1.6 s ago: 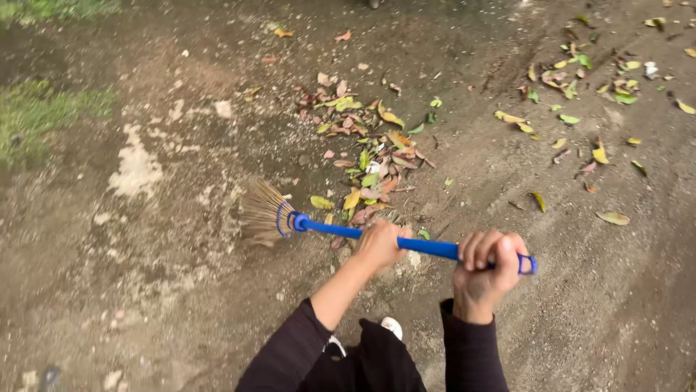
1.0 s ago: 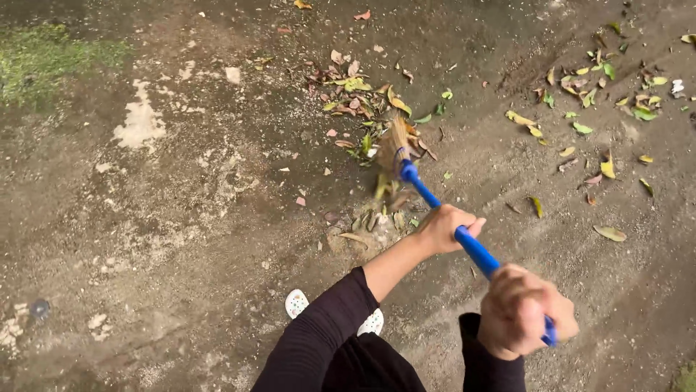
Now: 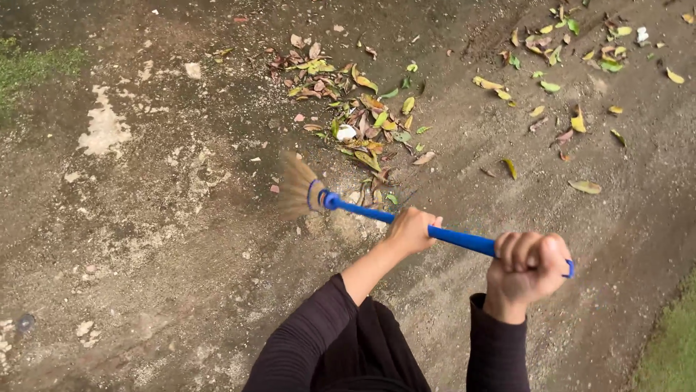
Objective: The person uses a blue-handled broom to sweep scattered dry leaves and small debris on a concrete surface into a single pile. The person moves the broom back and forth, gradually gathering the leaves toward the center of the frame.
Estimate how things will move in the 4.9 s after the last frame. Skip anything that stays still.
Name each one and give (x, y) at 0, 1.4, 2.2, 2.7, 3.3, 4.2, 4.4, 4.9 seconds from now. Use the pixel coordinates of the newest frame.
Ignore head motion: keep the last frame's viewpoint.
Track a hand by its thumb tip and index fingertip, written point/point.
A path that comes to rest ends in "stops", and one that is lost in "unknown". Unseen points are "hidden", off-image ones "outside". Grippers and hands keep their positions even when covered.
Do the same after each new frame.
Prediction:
blue-handled broom: (383, 217) (525, 160) (494, 85) (452, 67) (432, 53) (400, 33) outside outside
pile of dry leaves: (359, 118) (400, 87) (387, 60) (380, 58) (394, 51) (394, 51) (395, 15) outside
left hand: (439, 221)/(429, 240) (567, 186)/(552, 200) (536, 125)/(527, 128) (496, 90)/(482, 110) (456, 86)/(475, 67) (431, 59)/(432, 51) (452, 9)/(452, 12) (383, 10)/(384, 10)
right hand: (543, 241)/(536, 272) outside/(691, 247) (691, 115)/(662, 135) (565, 61)/(559, 89) (546, 17)/(538, 42) outside outside outside

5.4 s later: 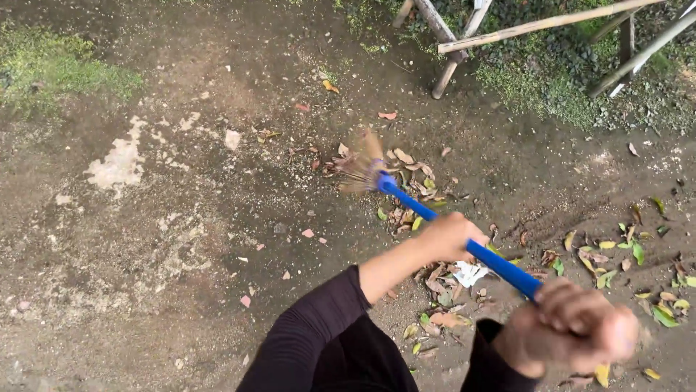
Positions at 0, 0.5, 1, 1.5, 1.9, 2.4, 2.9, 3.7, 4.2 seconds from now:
blue-handled broom: (424, 212) (416, 173) (338, 105) (342, 86) (314, 86) (399, 86) (469, 115) (497, 62) (396, 58)
pile of dry leaves: (430, 234) (440, 221) (404, 167) (404, 167) (404, 167) (426, 158) (466, 185) (470, 143) (466, 152)
left hand: (472, 256)/(474, 257) (457, 204)/(453, 208) (385, 137)/(393, 129) (389, 124)/(382, 125) (350, 121)/(349, 122) (438, 141)/(433, 139) (515, 143)/(501, 158) (529, 112)/(515, 115) (417, 105)/(419, 101)
right hand: (615, 330)/(575, 332) (525, 192)/(511, 217) (476, 103)/(454, 122) (443, 65)/(428, 83) (398, 77)/(385, 92) (539, 86)/(507, 111) (596, 105)/(577, 127) (591, 37)/(554, 71) (493, 55)/(472, 62)

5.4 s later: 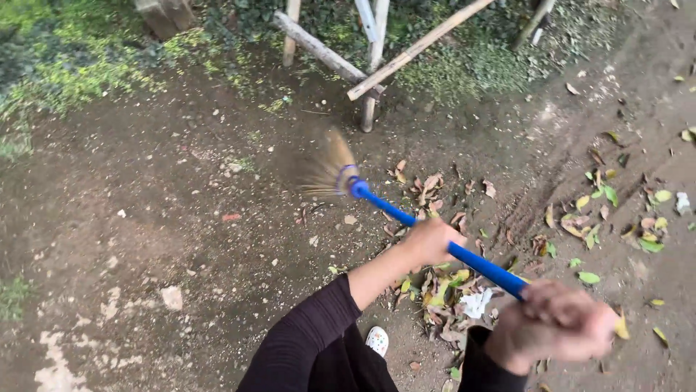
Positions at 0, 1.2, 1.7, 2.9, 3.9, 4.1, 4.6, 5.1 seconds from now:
blue-handled broom: (407, 219) (561, 308) (482, 331) outside outside outside outside outside
pile of dry leaves: (446, 278) (528, 309) (493, 305) (577, 385) (593, 375) outside outside outside
left hand: (460, 253)/(450, 256) (600, 314)/(582, 330) (517, 333)/(517, 339) outside outside outside outside outside
right hand: (598, 313)/(557, 323) outside (668, 388)/outside outside outside outside outside outside

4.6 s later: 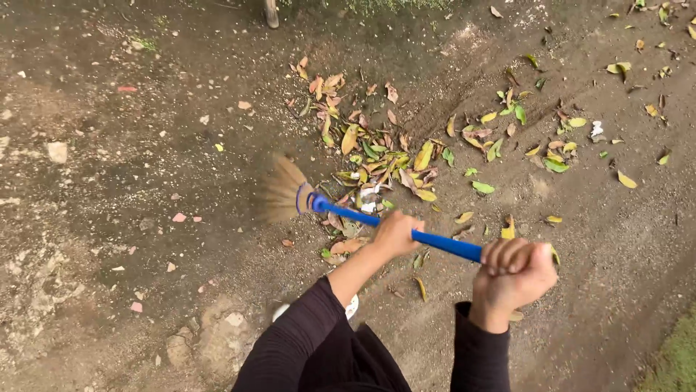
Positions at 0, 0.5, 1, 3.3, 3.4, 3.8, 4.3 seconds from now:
blue-handled broom: (370, 220) (408, 248) (404, 294) outside (556, 390) (581, 384) outside
pile of dry leaves: (375, 163) (372, 172) (381, 182) (457, 269) (467, 267) (510, 281) (397, 170)
left hand: (416, 239)/(415, 244) (467, 274)/(488, 279) (464, 311)/(444, 329) outside (595, 388)/outside (604, 364)/(600, 386) outside
right hand: (542, 245)/(514, 274) outside outside outside outside outside outside

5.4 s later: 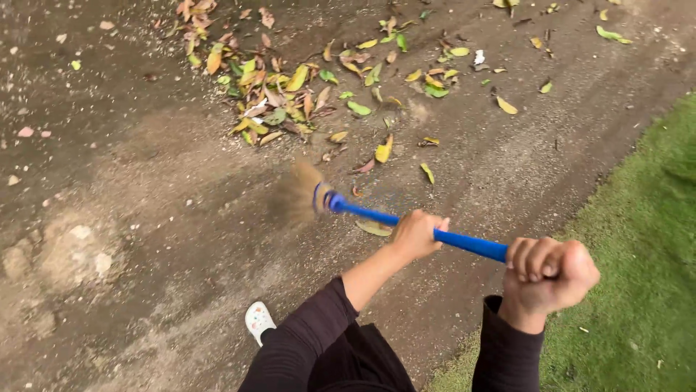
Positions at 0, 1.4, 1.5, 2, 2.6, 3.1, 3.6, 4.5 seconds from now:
blue-handled broom: (388, 220) (400, 121) (377, 125) (373, 60) (340, 32) (340, 15) outside outside
pile of dry leaves: (261, 89) (261, 89) (261, 89) (261, 89) (258, 2) outside outside outside
left hand: (444, 231)/(440, 240) (447, 162)/(446, 161) (427, 155)/(422, 158) (425, 97)/(412, 112) (384, 57)/(379, 65) (385, 45)/(381, 46) outside/(388, 4) outside
right hand: (561, 252)/(552, 280) (557, 153)/(540, 178) (517, 128)/(507, 155) (480, 90)/(479, 120) outside/(426, 25) outside outside outside

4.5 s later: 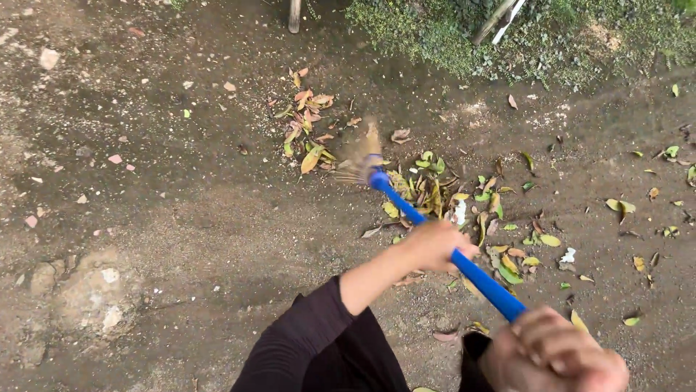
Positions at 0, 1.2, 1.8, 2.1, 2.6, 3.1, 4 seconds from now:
blue-handled broom: (416, 218) (420, 144) (305, 113) (328, 80) (306, 81) (327, 21) (229, 19)
pile of dry leaves: (430, 196) (452, 139) (407, 102) (357, 104) (352, 91) (348, 61) outside
left hand: (455, 259)/(450, 262) (458, 175)/(445, 179) (351, 141)/(351, 137) (383, 110)/(367, 115) (357, 112)/(357, 105) (384, 62)/(381, 62) (289, 54)/(291, 48)
right hand: (590, 380)/(560, 360) (513, 172)/(502, 194) (406, 86)/(389, 110) (425, 108)/(432, 120) (396, 59)/(379, 86) outside/(404, 10) outside

